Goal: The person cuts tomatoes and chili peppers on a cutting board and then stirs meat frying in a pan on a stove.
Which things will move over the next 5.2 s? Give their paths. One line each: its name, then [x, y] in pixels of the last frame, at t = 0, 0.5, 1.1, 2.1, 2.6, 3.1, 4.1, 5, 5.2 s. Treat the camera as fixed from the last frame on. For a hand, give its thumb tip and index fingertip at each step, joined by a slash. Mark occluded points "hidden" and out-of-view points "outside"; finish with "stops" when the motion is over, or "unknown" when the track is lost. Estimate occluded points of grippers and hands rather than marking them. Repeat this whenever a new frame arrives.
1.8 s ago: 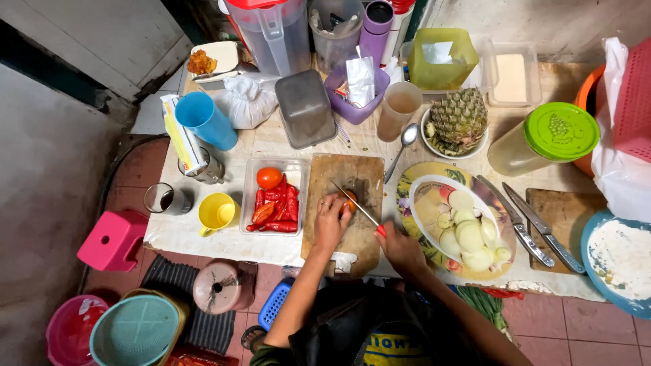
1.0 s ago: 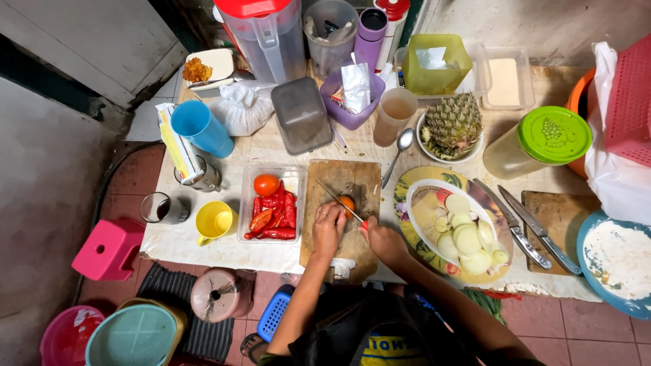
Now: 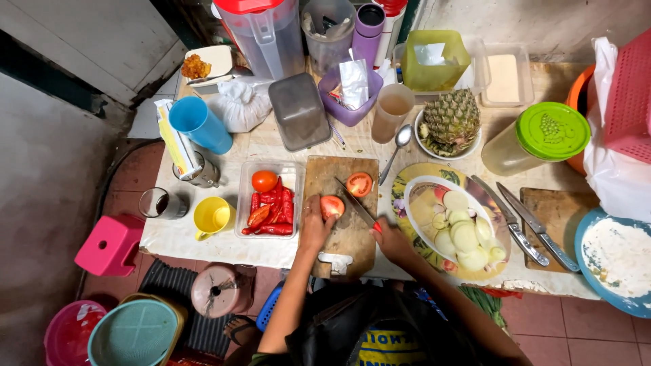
red-handled knife: [366, 215] [358, 230] [348, 223] [362, 233] [350, 229] [368, 239] [364, 242] [361, 247] [376, 246]
tomato: [333, 206] [331, 207] [332, 208] [339, 204] [341, 204] [344, 203] stops
left hand: [335, 215]/[317, 195] [333, 220]/[319, 203] [333, 220]/[318, 206] [325, 224]/[324, 209] [325, 218]/[326, 213] [327, 223]/[327, 217] [325, 224]/[325, 220] [322, 224]/[323, 220] [325, 216]/[323, 212]
right hand: [372, 231]/[379, 225] [366, 248]/[373, 244] [355, 242]/[364, 241] [370, 253]/[382, 243] [357, 244]/[366, 241] [377, 260]/[387, 256] [374, 261]/[385, 256] [365, 262]/[374, 261] [387, 264]/[397, 259]

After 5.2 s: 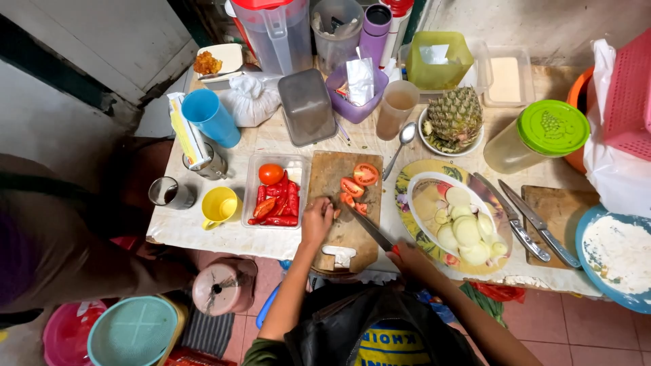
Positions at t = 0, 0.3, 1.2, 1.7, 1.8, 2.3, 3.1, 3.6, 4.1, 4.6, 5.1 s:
red-handled knife: [378, 237] [367, 248] [370, 224] [355, 219] [356, 220] [369, 221] [359, 223] [368, 231] [359, 221] [360, 245] [362, 201]
tomato: [351, 192] [357, 184] [352, 195] [352, 195] [351, 196] [352, 194] [354, 191] [353, 193] [354, 193] [369, 178] [337, 182]
left hand: [330, 206]/[327, 202] [364, 191]/[343, 166] [336, 208]/[330, 201] [333, 210]/[333, 208] [332, 209]/[332, 206] [332, 209]/[332, 205] [331, 205]/[331, 200] [335, 208]/[336, 203] [333, 209]/[334, 206] [379, 180]/[366, 149] [341, 190]/[325, 163]
right hand: [388, 254]/[398, 250] [376, 264]/[386, 258] [378, 245]/[388, 240] [363, 237]/[372, 235] [363, 238]/[372, 236] [376, 239]/[387, 235] [362, 236]/[369, 239] [375, 248]/[386, 245] [362, 237]/[373, 235] [367, 258]/[377, 252] [366, 211]/[379, 204]

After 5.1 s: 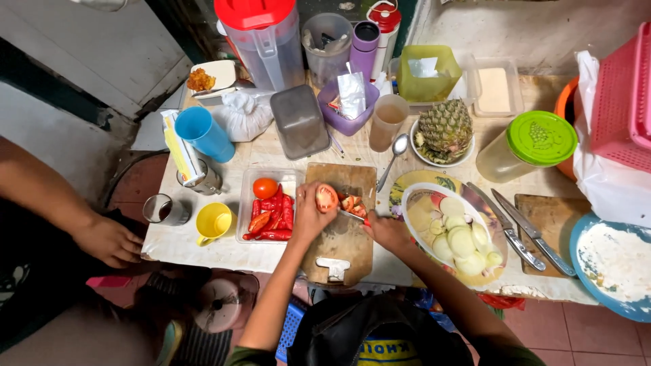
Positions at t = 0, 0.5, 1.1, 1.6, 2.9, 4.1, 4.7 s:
red-handled knife: [357, 218] [356, 229] [367, 242] [368, 246] [356, 235] [367, 246] [361, 247]
tomato: [332, 200] [329, 218] [335, 220] [335, 217] [337, 209] [343, 207] [344, 207]
left hand: [335, 208]/[319, 181] [334, 235]/[316, 214] [333, 239]/[322, 222] [336, 235]/[323, 216] [331, 237]/[321, 214] [330, 230]/[331, 224] [331, 230]/[331, 226]
right hand: [361, 227]/[375, 220] [364, 244]/[375, 239] [375, 258]/[387, 253] [375, 262]/[387, 258] [361, 248]/[372, 243] [375, 263]/[385, 259] [368, 263]/[377, 259]

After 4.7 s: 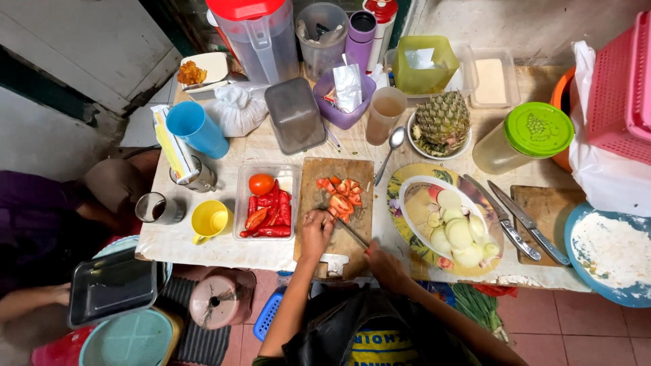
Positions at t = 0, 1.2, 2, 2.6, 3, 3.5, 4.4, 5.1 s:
red-handled knife: [358, 238] [351, 239] [349, 247] [360, 221] [359, 236] [350, 229] [354, 237] [356, 236]
tomato: [341, 198] [340, 193] [347, 187] [336, 196] stops
left hand: [328, 221]/[329, 218] [321, 224]/[321, 220] [347, 191]/[331, 181] [325, 211]/[317, 207] [323, 219]/[321, 212] stops
right hand: [365, 254]/[374, 250] [357, 254]/[365, 248] [357, 261]/[369, 257] [364, 233]/[374, 227] [367, 254]/[379, 245] [355, 244]/[366, 241] [359, 252]/[370, 247] [363, 254]/[375, 247]

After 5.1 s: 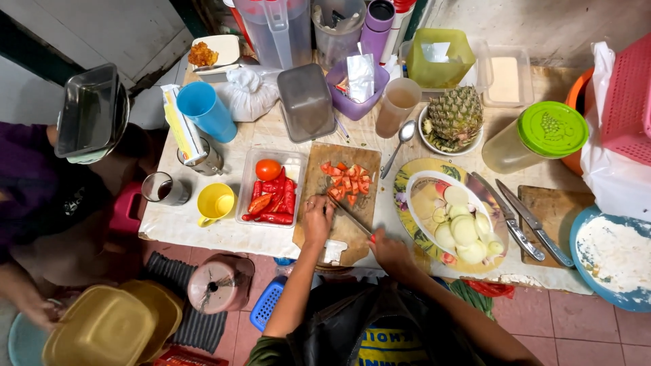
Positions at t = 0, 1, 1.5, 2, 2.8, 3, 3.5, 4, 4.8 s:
red-handled knife: [361, 226] [390, 200] [394, 154] [395, 137] stops
tomato: [346, 182] [344, 181] [350, 176] [349, 177] [344, 176] [346, 174] [429, 184] [429, 199] [432, 202]
left hand: [328, 206]/[328, 201] [323, 207]/[319, 199] [334, 211]/[337, 154] [333, 207]/[337, 153] [345, 194]/[348, 159] [347, 189]/[348, 161] [429, 197]/[429, 179] [417, 200]/[415, 176] [340, 196]/[341, 185]
right hand: [368, 244]/[380, 238] [392, 212]/[404, 212] [399, 166]/[407, 155] [360, 196]/[356, 152] [344, 189]/[348, 159] [346, 186]/[349, 166] [425, 197]/[427, 180] [437, 194]/[439, 183] [341, 196]/[343, 184]

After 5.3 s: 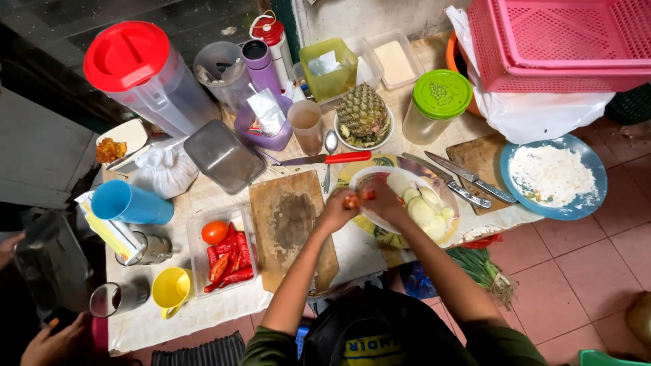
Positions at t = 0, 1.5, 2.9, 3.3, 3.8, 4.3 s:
red-handled knife: [323, 159] [316, 182] [319, 190] stops
handful of red chili peppers: [220, 267] [216, 263] [209, 251] [246, 237] [285, 231] [290, 238]
left hand: [359, 210]/[355, 194] [207, 258]/[207, 255] [218, 253]/[211, 246] [251, 236]/[249, 226] [291, 234]/[287, 222] [279, 243]/[276, 222]
right hand: [360, 205]/[363, 193] [333, 198]/[336, 181] [221, 245]/[220, 236] [260, 244]/[256, 234] [297, 245]/[290, 225] [307, 231]/[299, 222]

